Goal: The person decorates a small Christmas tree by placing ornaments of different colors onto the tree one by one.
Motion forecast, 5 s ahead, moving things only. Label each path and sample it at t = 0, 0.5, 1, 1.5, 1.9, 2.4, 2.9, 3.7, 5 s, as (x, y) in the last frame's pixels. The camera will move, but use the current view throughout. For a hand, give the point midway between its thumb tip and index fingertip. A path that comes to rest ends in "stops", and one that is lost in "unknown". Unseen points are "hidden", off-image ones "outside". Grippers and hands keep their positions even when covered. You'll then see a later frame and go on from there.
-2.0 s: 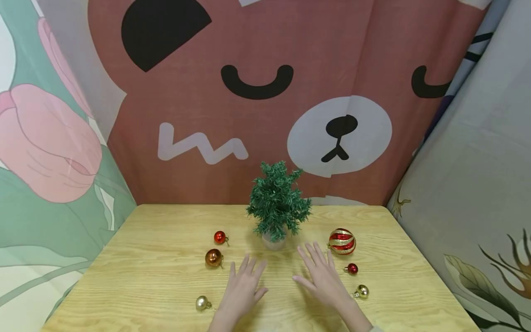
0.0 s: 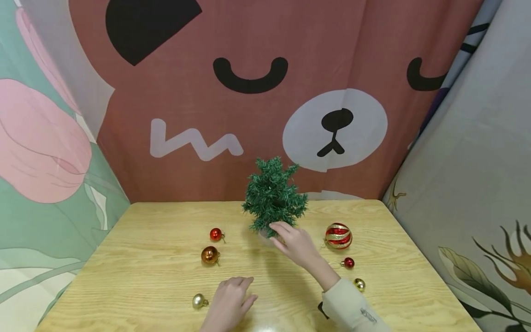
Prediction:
small gold ball ornament: (198, 301) (198, 301) (198, 301) (198, 301) (198, 301) (198, 301) (199, 299) (200, 299) (217, 276)
left hand: (257, 290) (254, 291) (238, 295) (212, 293) (200, 291) (198, 294) (201, 299) (202, 299) (220, 276)
right hand: (271, 233) (266, 229) (265, 227) stops

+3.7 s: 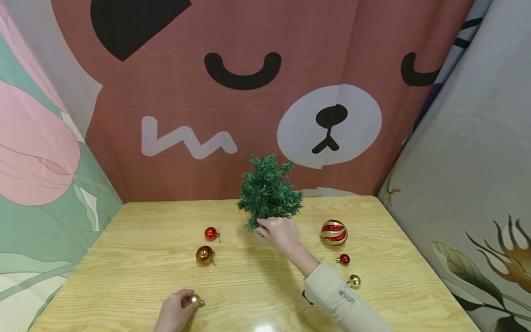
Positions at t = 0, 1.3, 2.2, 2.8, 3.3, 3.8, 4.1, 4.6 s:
small gold ball ornament: (195, 300) (212, 276) (229, 257) (234, 248) (236, 241) (238, 233) (238, 229) (239, 226)
left hand: (197, 300) (215, 277) (231, 259) (236, 249) (239, 240) (241, 233) (240, 229) (242, 225)

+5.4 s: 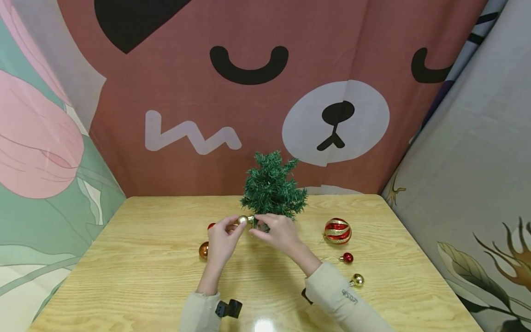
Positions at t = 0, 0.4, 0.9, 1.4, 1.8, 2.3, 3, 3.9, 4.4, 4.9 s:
small gold ball ornament: (243, 220) (243, 219) (241, 218) (239, 221) (235, 222) (235, 222) (240, 221) (240, 223) (241, 230) (247, 231)
left hand: (245, 219) (245, 219) (243, 218) (241, 221) (236, 223) (237, 223) (242, 220) (243, 222) (245, 230) (247, 234)
right hand: (254, 225) (257, 222) (257, 218) (252, 226) (248, 237) (251, 224) (252, 220) stops

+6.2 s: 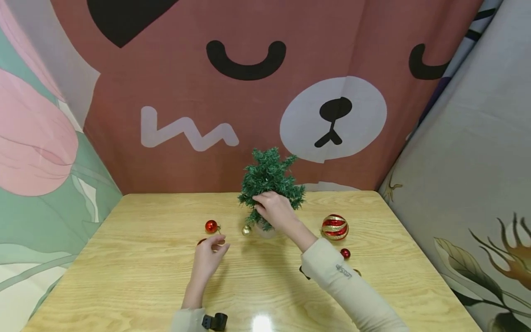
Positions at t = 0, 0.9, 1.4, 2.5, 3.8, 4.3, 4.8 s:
copper ball ornament: (202, 243) (202, 243) (206, 246) (205, 246) (207, 246) (207, 242) (210, 233)
left hand: (229, 242) (214, 242) (207, 244) (204, 248) (206, 246) (207, 243) (210, 235)

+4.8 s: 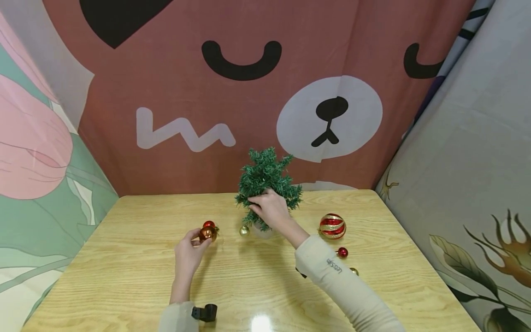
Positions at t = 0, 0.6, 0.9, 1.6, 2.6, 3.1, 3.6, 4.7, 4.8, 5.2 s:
copper ball ornament: (207, 234) (212, 226) (214, 221) (223, 213) (227, 207) (229, 206) (230, 206) stops
left hand: (207, 235) (211, 226) (212, 223) (221, 214) (226, 209) (227, 208) (228, 209) stops

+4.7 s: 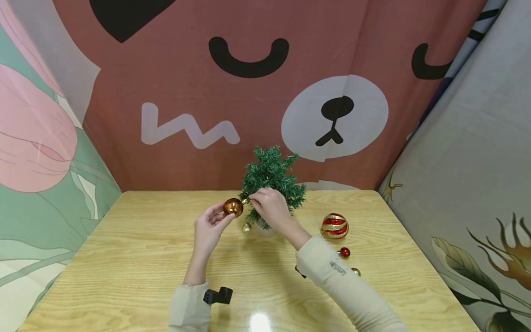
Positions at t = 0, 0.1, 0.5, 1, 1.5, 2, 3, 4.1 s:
copper ball ornament: (233, 207) (234, 208) (235, 208) (238, 206) (238, 205) (237, 207) (237, 211) (244, 213)

